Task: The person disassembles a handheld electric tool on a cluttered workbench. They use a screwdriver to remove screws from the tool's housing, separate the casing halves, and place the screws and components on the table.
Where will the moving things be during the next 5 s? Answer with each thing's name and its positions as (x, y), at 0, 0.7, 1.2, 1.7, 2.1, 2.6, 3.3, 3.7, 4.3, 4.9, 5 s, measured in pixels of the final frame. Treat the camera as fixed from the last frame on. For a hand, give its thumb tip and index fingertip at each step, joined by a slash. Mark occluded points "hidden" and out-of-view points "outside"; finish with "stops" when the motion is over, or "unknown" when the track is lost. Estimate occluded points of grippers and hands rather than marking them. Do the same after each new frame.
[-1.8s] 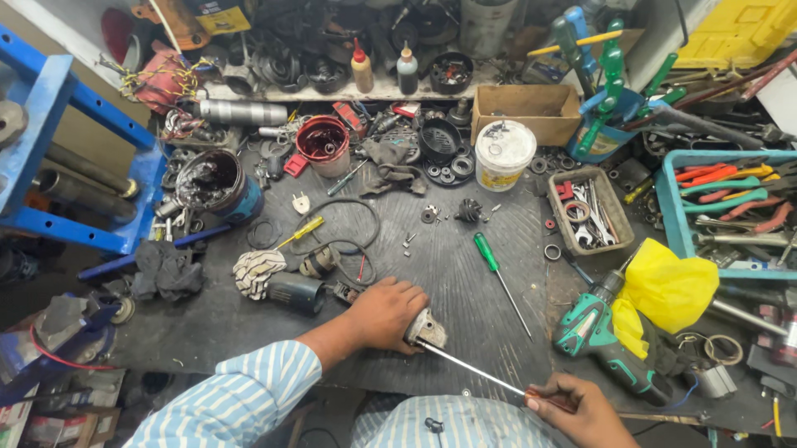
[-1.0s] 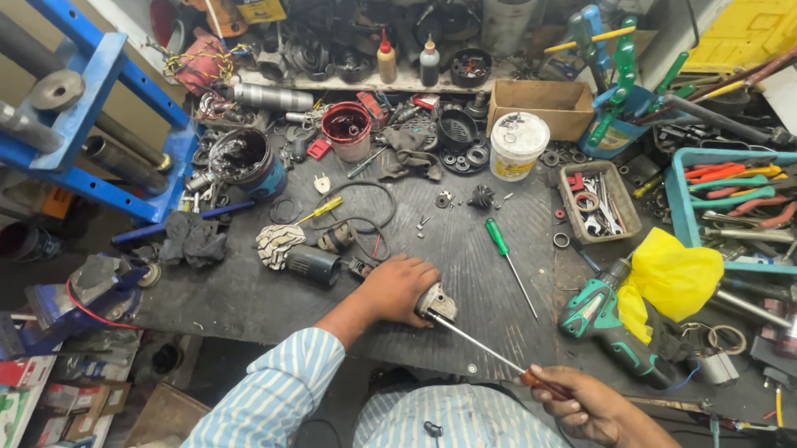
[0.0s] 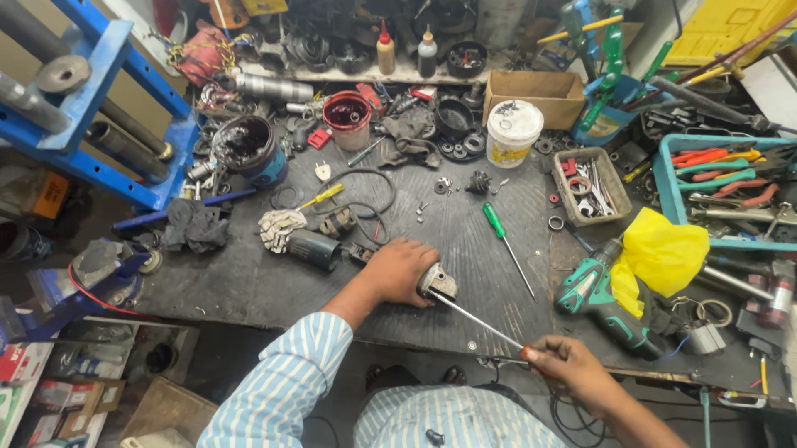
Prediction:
long orange-handled screwdriver: (501, 335) (508, 339) (486, 333) (478, 338) (477, 340) (503, 340) (510, 334) (506, 338) stops
angle grinder body with metal gear head: (405, 271) (401, 272) (392, 268) (382, 269) (380, 273) (402, 270) (407, 265) (408, 271) (405, 266) stops
left hand: (427, 307)/(433, 262) (424, 306)/(431, 263) (413, 304)/(420, 259) (398, 305)/(406, 261) (398, 315)/(409, 264) (440, 314)/(432, 257) (435, 295)/(433, 241) (440, 309)/(430, 244) (421, 308)/(415, 255) stops
right hand: (530, 356)/(525, 355) (551, 359)/(527, 350) (522, 363)/(525, 335) (499, 363)/(506, 343) (508, 371)/(514, 348) (546, 356)/(529, 355) (540, 349)/(525, 346) (541, 373)/(541, 355) (551, 355)/(531, 355) (543, 353)/(538, 370) (539, 370)/(538, 355)

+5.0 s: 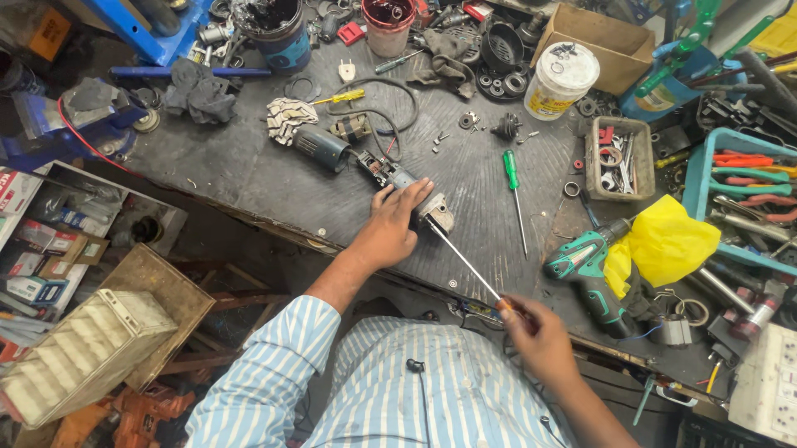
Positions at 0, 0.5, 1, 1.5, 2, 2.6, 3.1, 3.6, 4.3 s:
left hand: (408, 233)/(425, 180) (430, 250)/(443, 239) (426, 240)/(438, 234) (435, 246)/(445, 240) (434, 242)/(443, 239) (438, 255)/(427, 244) (465, 266)/(464, 276) (459, 260)/(460, 270) (449, 260)/(454, 250)
right hand: (506, 317)/(508, 304) (494, 326)/(500, 302) (517, 312)/(499, 317) (492, 330)/(498, 298) (502, 328)/(511, 297) (498, 341)/(504, 309) (505, 336)/(507, 304) (503, 347)/(515, 309) (495, 336)/(504, 308)

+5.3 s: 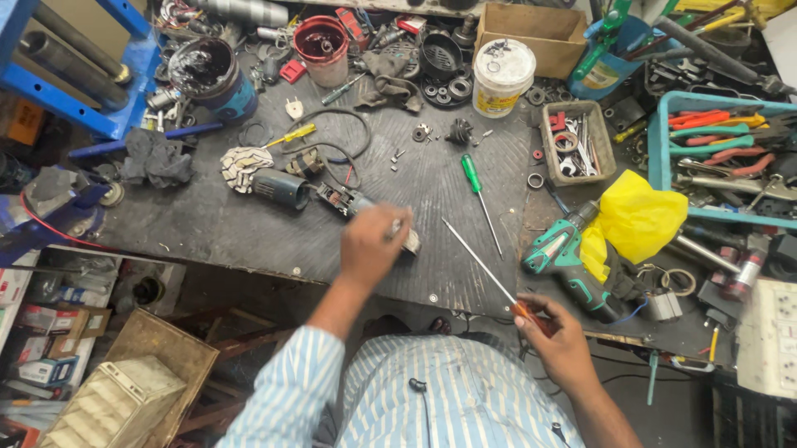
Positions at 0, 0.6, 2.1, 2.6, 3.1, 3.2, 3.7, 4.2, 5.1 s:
long orange-handled screwdriver: (497, 281) (487, 278) (445, 293) (456, 293) (456, 294) (457, 293) (464, 296) (463, 276) (464, 275)
angle grinder body with metal gear head: (366, 213) (368, 222) (347, 220) (363, 227) (363, 228) (363, 227) (363, 228) (364, 221) (364, 228)
left hand: (407, 217)/(401, 216) (408, 236)/(399, 210) (377, 253)/(384, 213) (390, 257)/(397, 218) (391, 260)/(398, 220) (391, 261)/(398, 220) (381, 266)/(398, 208) (388, 254)/(393, 209) (387, 260)/(394, 215)
right hand: (516, 322)/(518, 299) (508, 316)/(509, 294) (473, 329)/(470, 310) (483, 325)/(479, 303) (482, 326)/(478, 303) (483, 326)/(478, 303) (497, 302)/(480, 308) (480, 295)/(490, 283) (497, 295)/(505, 271)

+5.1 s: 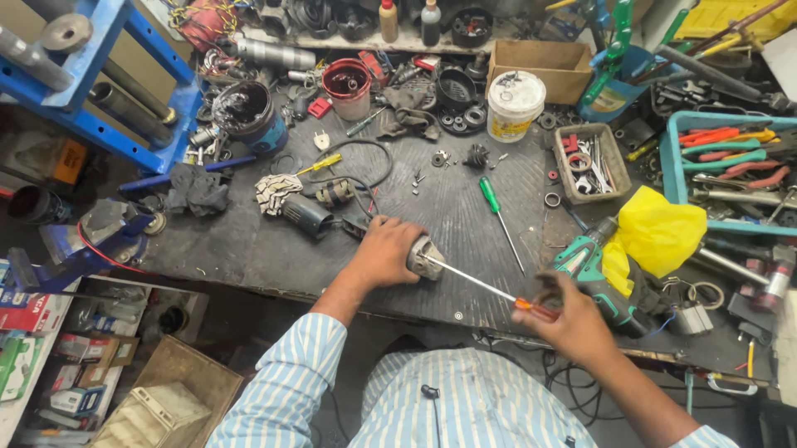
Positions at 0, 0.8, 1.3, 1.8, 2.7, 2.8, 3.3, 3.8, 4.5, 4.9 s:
long orange-handled screwdriver: (493, 290) (507, 290) (513, 294) (516, 287) (517, 284) (513, 284) (518, 276) (513, 279) (493, 268) (493, 270)
left hand: (417, 276)/(423, 232) (450, 278)/(457, 266) (448, 269)/(447, 262) (442, 268)/(446, 263) (447, 262)/(450, 254) (447, 261)/(448, 253) (448, 256)/(449, 254) (452, 265)/(453, 253) (439, 259)/(437, 242) (415, 252)/(423, 244)
right hand: (527, 308)/(534, 285) (523, 311)/(535, 304) (541, 316)/(534, 304) (545, 317)/(536, 289) (547, 308)/(543, 290) (546, 302)/(549, 281) (550, 304)/(554, 286) (548, 309)/(554, 291) (499, 273)/(511, 275) (499, 279)/(511, 274)

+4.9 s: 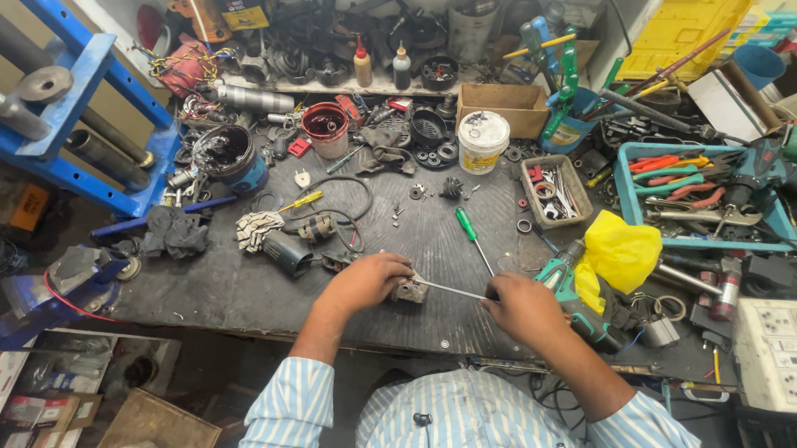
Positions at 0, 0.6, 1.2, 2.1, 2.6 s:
long orange-handled screwdriver: (477, 296) (501, 304) (499, 306) (504, 308) (497, 303)
left hand: (401, 283)/(408, 275) (414, 270)/(410, 261) (417, 269)/(415, 259) (427, 239)/(419, 232) (416, 253)/(404, 240)
right hand: (483, 305)/(494, 299) (509, 324)/(526, 324) (502, 320)/(516, 324) (502, 320)/(517, 324) (496, 317)/(511, 324)

